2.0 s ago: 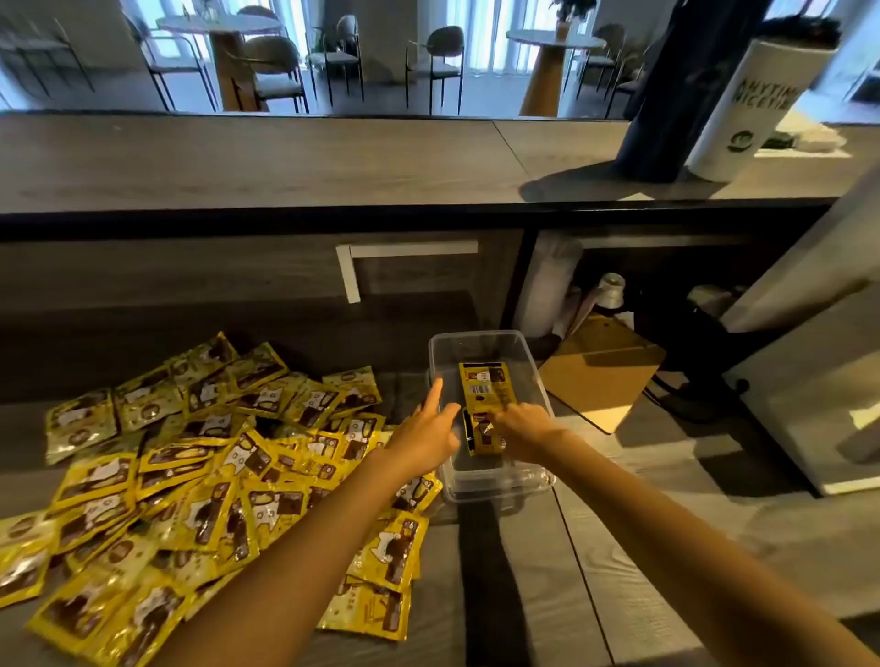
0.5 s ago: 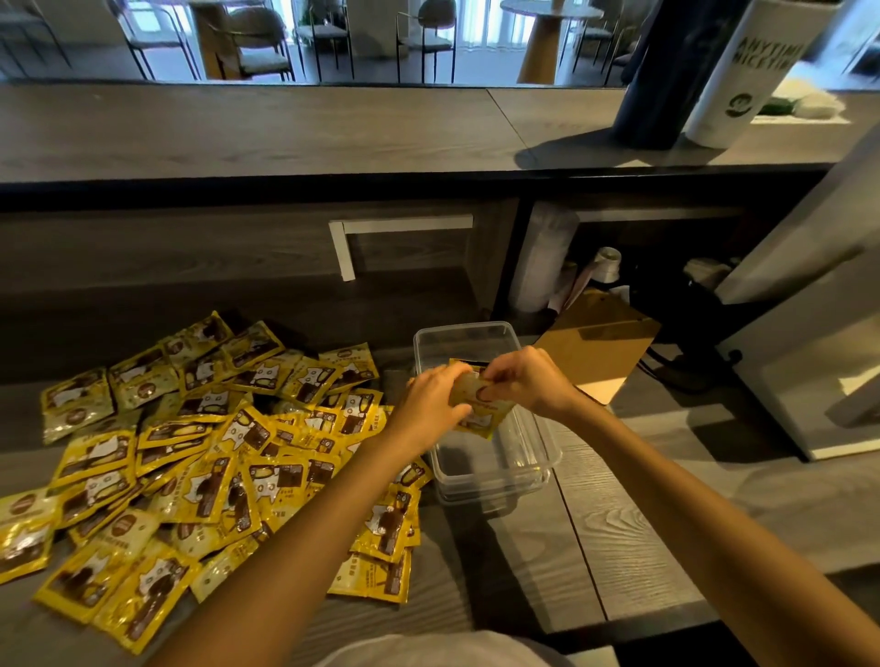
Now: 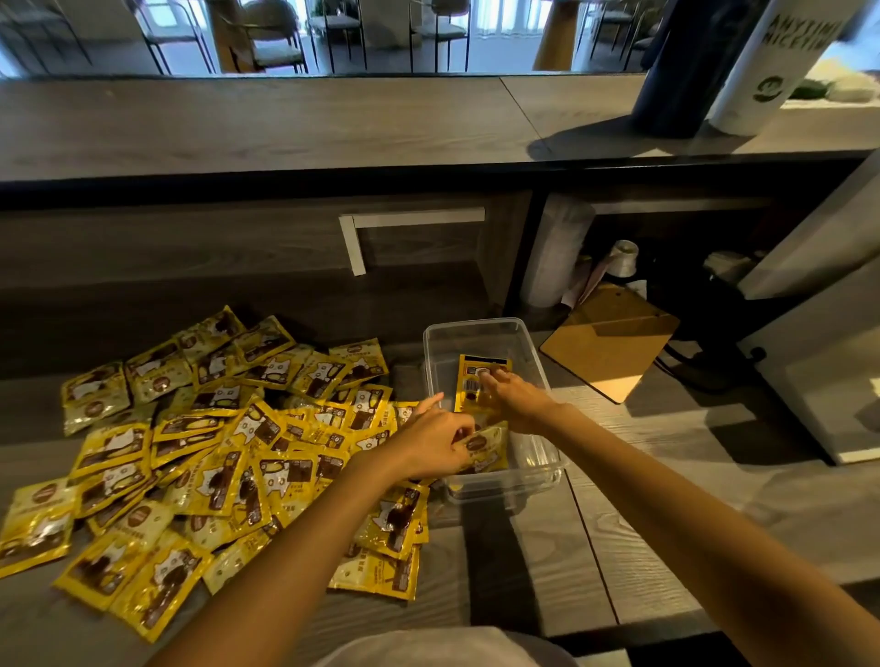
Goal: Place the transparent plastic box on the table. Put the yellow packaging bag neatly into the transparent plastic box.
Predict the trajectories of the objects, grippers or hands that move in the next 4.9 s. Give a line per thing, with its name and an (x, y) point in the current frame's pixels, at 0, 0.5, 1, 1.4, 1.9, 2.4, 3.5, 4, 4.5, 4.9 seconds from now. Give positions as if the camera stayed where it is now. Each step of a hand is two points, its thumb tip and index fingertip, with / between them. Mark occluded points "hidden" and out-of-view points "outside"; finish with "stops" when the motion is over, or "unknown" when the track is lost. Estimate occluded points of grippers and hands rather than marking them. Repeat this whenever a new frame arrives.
yellow sachet with cat print: (483, 448) (478, 472) stops
yellow sachet with cat print: (478, 382) (484, 372) (479, 359) (488, 374) (520, 439) (522, 453) (538, 459) stops
yellow sachet with cat print: hidden hidden hidden hidden hidden hidden (319, 467) (299, 463) (344, 358) (402, 331)
yellow sachet with cat print: hidden hidden hidden hidden hidden hidden (371, 460) (368, 424) (441, 351) (461, 359)
left hand: (464, 441)/(466, 446) (486, 426)/(476, 458) (456, 374)/(454, 365) (467, 394)/(466, 380) (493, 446)/(489, 440) (480, 477)/(467, 482) (326, 499)/(295, 424) (308, 476)/(293, 434) (326, 335)/(329, 342) (385, 324)/(384, 321)
right hand: (489, 418)/(479, 372) (498, 382)/(499, 378) (498, 381)/(497, 352) (507, 385)/(511, 372) (519, 430)/(509, 421) (521, 440)/(516, 450) (367, 481)/(357, 428) (369, 425)/(375, 395) (454, 338)/(449, 303) (458, 323)/(450, 348)

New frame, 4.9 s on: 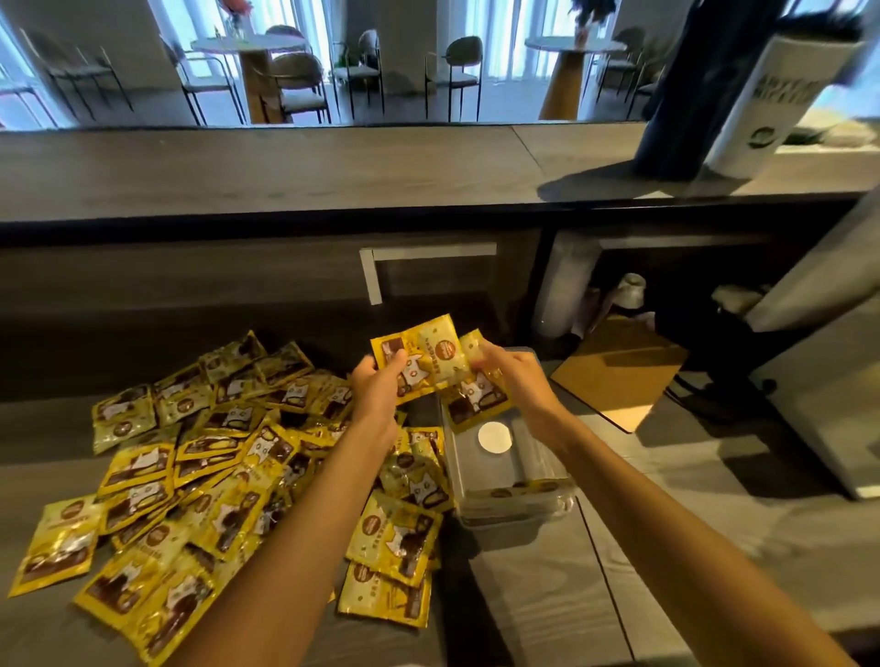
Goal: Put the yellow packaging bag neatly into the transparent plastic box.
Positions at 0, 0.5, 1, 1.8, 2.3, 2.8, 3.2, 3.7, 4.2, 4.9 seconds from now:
yellow sachet with cat print: (419, 358) (470, 381) (505, 445) (494, 513) (508, 538) hidden hidden hidden hidden hidden
yellow sachet with cat print: (476, 385) (512, 388) (546, 398) (536, 492) (559, 532) hidden hidden hidden hidden hidden
yellow sachet with cat print: (275, 607) (275, 607) (275, 607) (275, 607) (275, 607) (275, 607) (275, 607) (297, 589) (310, 599) (340, 600)
yellow sachet with cat print: (393, 538) (393, 538) (393, 538) (393, 538) (393, 538) (393, 538) (393, 538) (369, 542) (376, 512) (434, 422)
left hand: (403, 350)/(402, 348) (477, 368)/(478, 351) (505, 427)/(504, 423) (512, 485)/(490, 497) (541, 534)/(515, 536) (501, 574)/(495, 573) (496, 547)/(501, 539) (294, 569)/(294, 534) (321, 578)/(269, 520) (316, 527)/(328, 532)
right hand: (473, 350)/(465, 374) (508, 378)/(497, 380) (554, 408)/(551, 364) (553, 499)/(531, 481) (550, 517)/(535, 514) (549, 536)/(535, 537) (543, 525)/(536, 531) (384, 581)/(368, 549) (367, 564)/(388, 485) (455, 454)/(437, 438)

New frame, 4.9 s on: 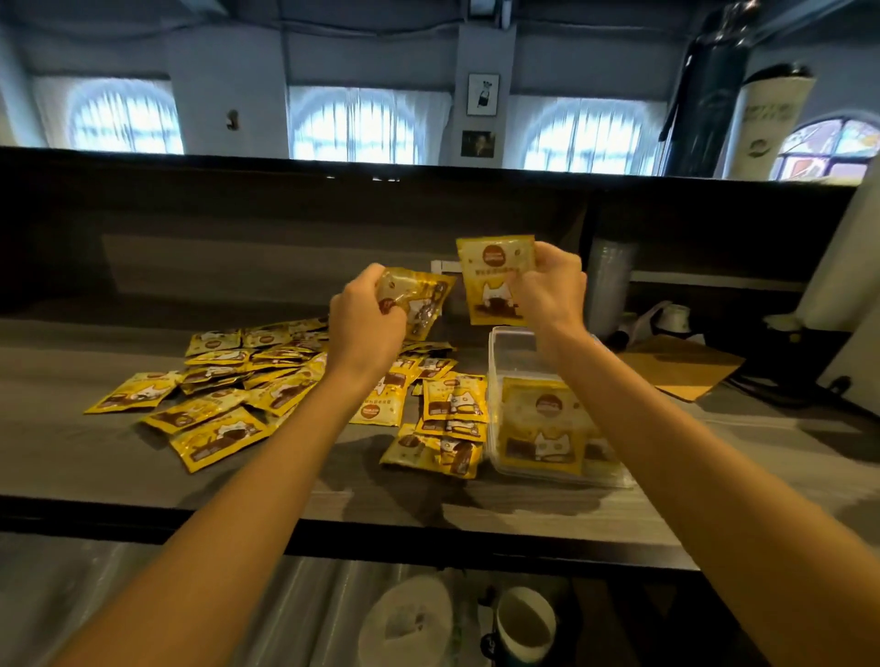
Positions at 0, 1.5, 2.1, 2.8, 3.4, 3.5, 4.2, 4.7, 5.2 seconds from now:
yellow sachet with cat print: (413, 301) (553, 383) hidden hidden hidden hidden hidden hidden hidden
yellow sachet with cat print: (495, 279) (608, 386) hidden hidden hidden hidden hidden hidden hidden
yellow sachet with cat print: hidden hidden hidden (320, 410) (359, 431) (359, 433) (310, 387) (438, 291) (548, 345)
yellow sachet with cat print: (432, 455) (432, 455) (432, 455) (401, 440) (412, 438) (416, 439) (404, 405) (542, 267) (615, 326)
left hand: (393, 295)/(405, 287) (545, 365)/(534, 394) (485, 325)/(500, 325) (332, 434)/(327, 428) (343, 422)/(333, 453) (353, 428)/(342, 433) (312, 389)/(262, 360) (434, 279)/(420, 266) (564, 351)/(570, 341)
right hand: (514, 268)/(501, 252) (607, 376)/(610, 404) (579, 326)/(560, 329) (417, 456)/(415, 440) (397, 453)/(429, 434) (395, 460)/(437, 446) (418, 397)/(426, 360) (547, 249)/(546, 255) (613, 322)/(623, 296)

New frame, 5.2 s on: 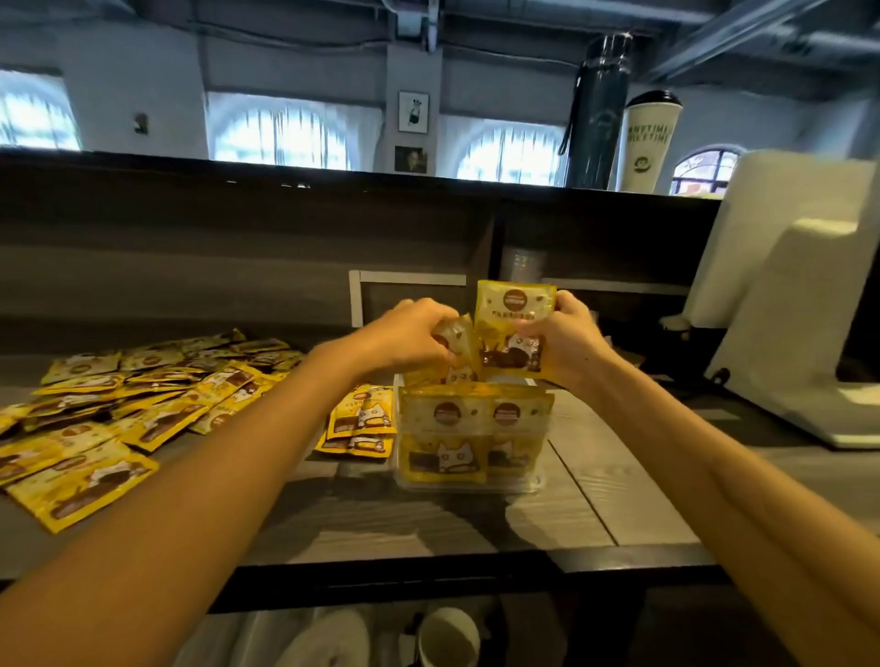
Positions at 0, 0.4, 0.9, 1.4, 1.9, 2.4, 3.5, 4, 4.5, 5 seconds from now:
yellow sachet with cat print: (447, 351) (439, 371) (448, 386) (450, 383) hidden hidden hidden hidden hidden hidden
yellow sachet with cat print: (513, 329) (485, 362) (505, 385) (508, 384) hidden hidden hidden hidden hidden hidden
yellow sachet with cat print: (259, 424) (259, 424) (259, 424) (259, 424) (259, 424) (279, 439) (205, 374) (309, 298) (452, 348) (453, 374)
yellow sachet with cat print: (362, 411) (362, 411) (362, 411) (362, 411) (362, 411) (353, 414) (320, 369) (417, 284) (501, 341) (499, 379)
left hand: (462, 356)/(469, 346) (461, 375)/(449, 366) (466, 364)/(465, 411) (468, 355)/(455, 396) (281, 337)/(298, 332) (264, 438)/(255, 466) (205, 395)/(180, 373) (294, 293)/(306, 289) (443, 344)/(460, 336) (456, 361)/(442, 396)
right hand: (511, 325)/(520, 299) (493, 336)/(493, 340) (504, 369)/(501, 399) (498, 366)/(509, 395) (337, 370)/(325, 361) (316, 453)/(335, 441) (321, 374)/(322, 380) (416, 271)/(416, 261) (507, 305)/(501, 308) (506, 365)/(481, 373)

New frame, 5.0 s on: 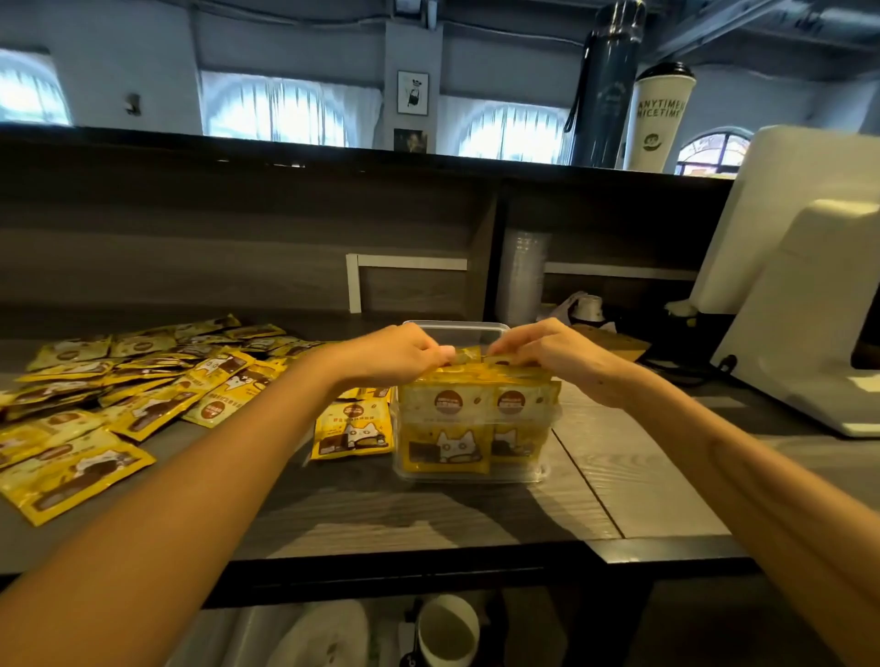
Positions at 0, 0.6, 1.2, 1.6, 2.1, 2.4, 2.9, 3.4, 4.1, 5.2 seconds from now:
yellow sachet with cat print: (74, 473) (74, 473) (74, 473) (71, 468) (153, 462) (214, 469) (219, 469) (271, 294) (450, 339) (451, 360)
yellow sachet with cat print: (353, 428) (353, 428) (353, 428) (382, 418) (327, 448) (321, 460) (332, 460) (378, 284) (506, 328) (511, 360)
left hand: (457, 347)/(442, 383) (463, 355)/(458, 393) (333, 307)/(356, 315) (194, 457)/(200, 446) (225, 440)/(241, 414) (233, 465)/(184, 424) (214, 458)/(186, 417) (239, 281)/(250, 272) (438, 342)/(452, 356) (443, 332)/(440, 361)
right hand: (509, 351)/(483, 360) (504, 348)/(490, 366) (430, 311)/(413, 306) (293, 442)/(306, 439) (326, 444)/(318, 425) (290, 457)/(324, 404) (292, 459)/(324, 417) (377, 262)/(376, 275) (492, 311)/(484, 318) (487, 334)/(492, 360)

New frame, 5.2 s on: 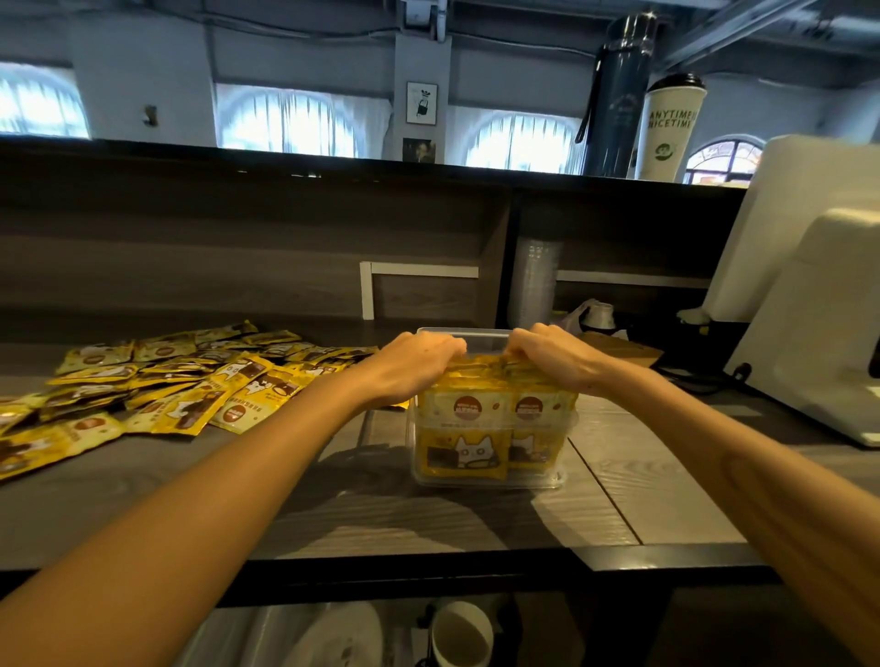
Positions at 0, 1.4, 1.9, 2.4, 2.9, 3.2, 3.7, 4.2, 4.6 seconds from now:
yellow sachet with cat print: hidden (218, 417) (283, 437) (265, 447) (250, 292) (377, 275) (467, 337) (467, 362) (466, 359)
yellow sachet with cat print: (257, 402) (309, 401) (348, 434) (365, 434) (349, 288) (462, 259) (512, 326) (521, 362) (520, 361)
left hand: (461, 340)/(457, 368) (224, 447)/(234, 437) (285, 428)/(259, 389) (268, 457)/(251, 442) (223, 290)/(228, 300) (347, 281)/(364, 273) (453, 337)/(468, 343) (450, 347)/(443, 376) (450, 350)/(446, 382)
right hand: (503, 341)/(509, 367) (285, 446)/(299, 434) (326, 452)/(338, 425) (330, 442)/(351, 414) (344, 258)/(338, 257) (469, 227)/(465, 236) (532, 316)/(535, 301) (526, 354)/(523, 368) (515, 345)/(507, 371)

